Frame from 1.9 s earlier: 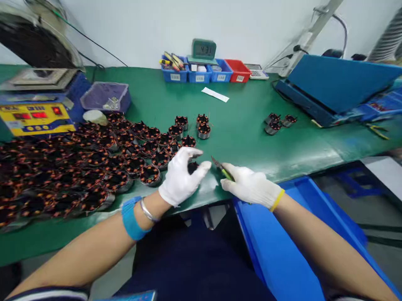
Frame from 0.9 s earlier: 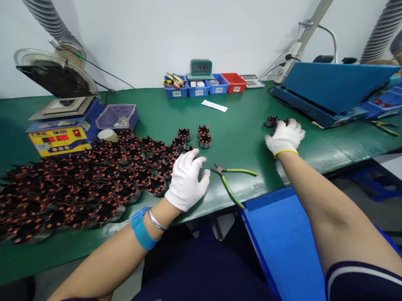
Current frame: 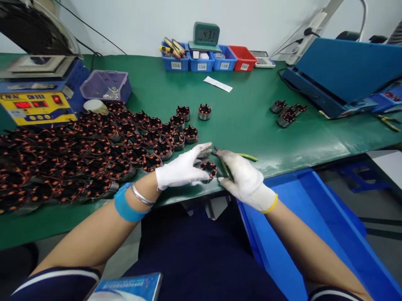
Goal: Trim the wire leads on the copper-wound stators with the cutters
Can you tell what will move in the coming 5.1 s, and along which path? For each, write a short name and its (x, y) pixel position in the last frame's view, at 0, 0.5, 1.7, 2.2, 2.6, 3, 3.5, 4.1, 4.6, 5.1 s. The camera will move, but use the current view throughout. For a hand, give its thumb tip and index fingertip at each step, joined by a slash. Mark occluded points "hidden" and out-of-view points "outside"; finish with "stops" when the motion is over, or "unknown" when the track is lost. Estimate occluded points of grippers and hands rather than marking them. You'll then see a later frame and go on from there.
left hand: (208, 174)/(213, 144) (214, 186)/(217, 149) (214, 177)/(215, 148) (215, 176)/(207, 139) (214, 179)/(203, 132) (212, 179)/(204, 132) (209, 181)/(211, 137) (217, 175)/(219, 154) (217, 178)/(217, 161) (218, 181)/(217, 172)
right hand: (222, 177)/(217, 155) (223, 189)/(215, 179) (220, 171)/(222, 178) (229, 164)/(230, 168) (209, 158)/(214, 162) (211, 157)/(209, 147) (208, 186)/(218, 147) (219, 173)/(217, 173) (216, 182)/(214, 176) (223, 187)/(222, 181)

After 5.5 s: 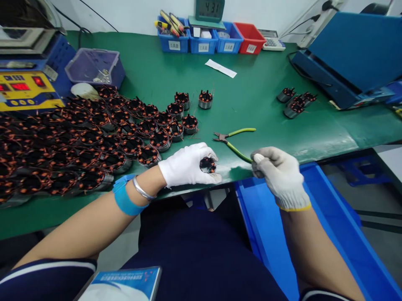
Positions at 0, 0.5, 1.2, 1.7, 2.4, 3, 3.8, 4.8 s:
copper-wound stator: (208, 165) (210, 168) (206, 166) (206, 166) (211, 169) (211, 168) (219, 173) (235, 177)
left hand: (221, 180)/(216, 162) (215, 150)/(182, 105) (215, 178)/(215, 157) (212, 175)/(215, 161) (218, 173)/(217, 170) (218, 172)/(216, 170) (222, 166)/(218, 147) (229, 211)/(236, 190)
right hand: (254, 157)/(252, 161) (174, 188)/(183, 190) (212, 176)/(215, 161) (218, 168)/(222, 177) (227, 168)/(228, 176) (216, 173)/(222, 176) (225, 179)/(224, 185) (240, 186)/(238, 198)

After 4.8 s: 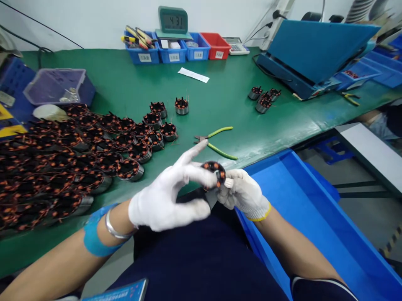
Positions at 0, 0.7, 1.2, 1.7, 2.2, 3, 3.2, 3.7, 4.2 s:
green-handled cutters: (214, 140) (214, 140) (214, 140) (212, 145) (229, 134) (208, 173) (207, 167) (219, 141) (219, 141)
copper-wound stator: (213, 176) (200, 181) (186, 166) (179, 158) (180, 157) (179, 158) (180, 158) (174, 162) (255, 109)
left hand: (209, 208)/(213, 188) (202, 185)/(208, 172) (196, 173)/(191, 157) (188, 157)/(186, 158) (191, 155)/(188, 160) (190, 156)/(188, 160) (191, 156)/(188, 157) (162, 136)/(160, 124) (171, 145)/(171, 136)
right hand: (220, 183)/(221, 195) (211, 187)/(210, 191) (223, 150)/(225, 134) (220, 157)/(223, 144) (225, 153)/(221, 134) (204, 186)/(204, 183) (206, 180)/(209, 179) (174, 178)/(177, 167) (236, 119)/(247, 107)

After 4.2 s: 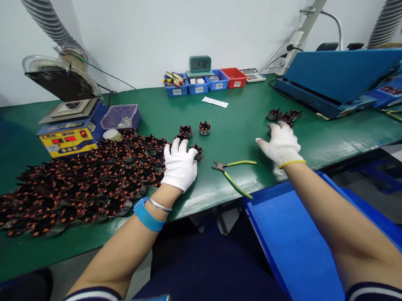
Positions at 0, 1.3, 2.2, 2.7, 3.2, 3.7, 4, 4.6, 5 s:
copper-wound stator: (196, 153) (216, 183) (229, 173) (219, 182) (220, 188) stops
left hand: (195, 161)/(195, 153) (220, 191)/(214, 161) (224, 189)/(228, 155) (220, 191)/(221, 174) (225, 192)/(229, 182) (224, 192)/(227, 190) (223, 191)/(226, 188) stops
right hand: (256, 139)/(267, 128) (227, 176)/(231, 184) (227, 190)/(238, 165) (232, 189)/(228, 184) (234, 192)/(230, 195) (247, 183)/(243, 179) (233, 189)/(235, 191) (232, 193)/(231, 191) (232, 180)/(233, 183)

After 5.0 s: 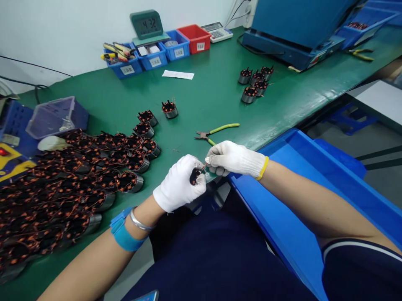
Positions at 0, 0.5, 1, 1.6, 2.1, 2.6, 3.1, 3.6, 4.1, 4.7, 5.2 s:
green-handled cutters: (214, 135) (214, 135) (214, 135) (214, 135) (214, 135) (214, 135) (214, 135) (214, 135) (214, 135) (216, 141) (220, 149)
copper-wound stator: (196, 176) (196, 175) (195, 175) (194, 174) (197, 176) (203, 191) (211, 189) (207, 184) (200, 169) (187, 163) (184, 162)
left hand: (198, 176)/(202, 171) (199, 176)/(202, 171) (200, 174)/(203, 175) (200, 175)/(201, 172) (182, 156)/(197, 161) (202, 225)/(185, 212) (201, 225)/(201, 212) (200, 189)/(204, 175) (205, 183)/(194, 162) (186, 163)/(185, 163) (186, 159)/(187, 162)
right hand: (207, 162)/(208, 165) (206, 163)/(208, 166) (210, 164)/(213, 162) (199, 175)/(206, 178) (207, 180)/(210, 188) (214, 188)/(219, 199) (218, 187)/(223, 199) (213, 182)/(220, 196) (226, 160)/(225, 161) (228, 153)/(229, 139) (219, 161)/(207, 145)

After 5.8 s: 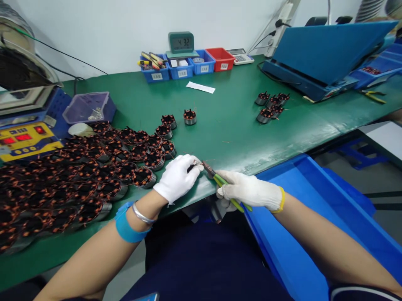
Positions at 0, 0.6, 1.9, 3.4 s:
green-handled cutters: (221, 181) (220, 179) (217, 159) (217, 159)
copper-wound stator: (191, 168) (192, 169) (283, 110) (283, 110)
copper-wound stator: (190, 117) (190, 117) (190, 117) (201, 179)
left hand: (200, 166)/(199, 170) (200, 166)/(199, 168) (199, 164)/(189, 142) (207, 188)/(204, 153)
right hand: (218, 196)/(210, 185) (217, 191)/(213, 185) (242, 119)/(257, 110) (211, 183)/(211, 168)

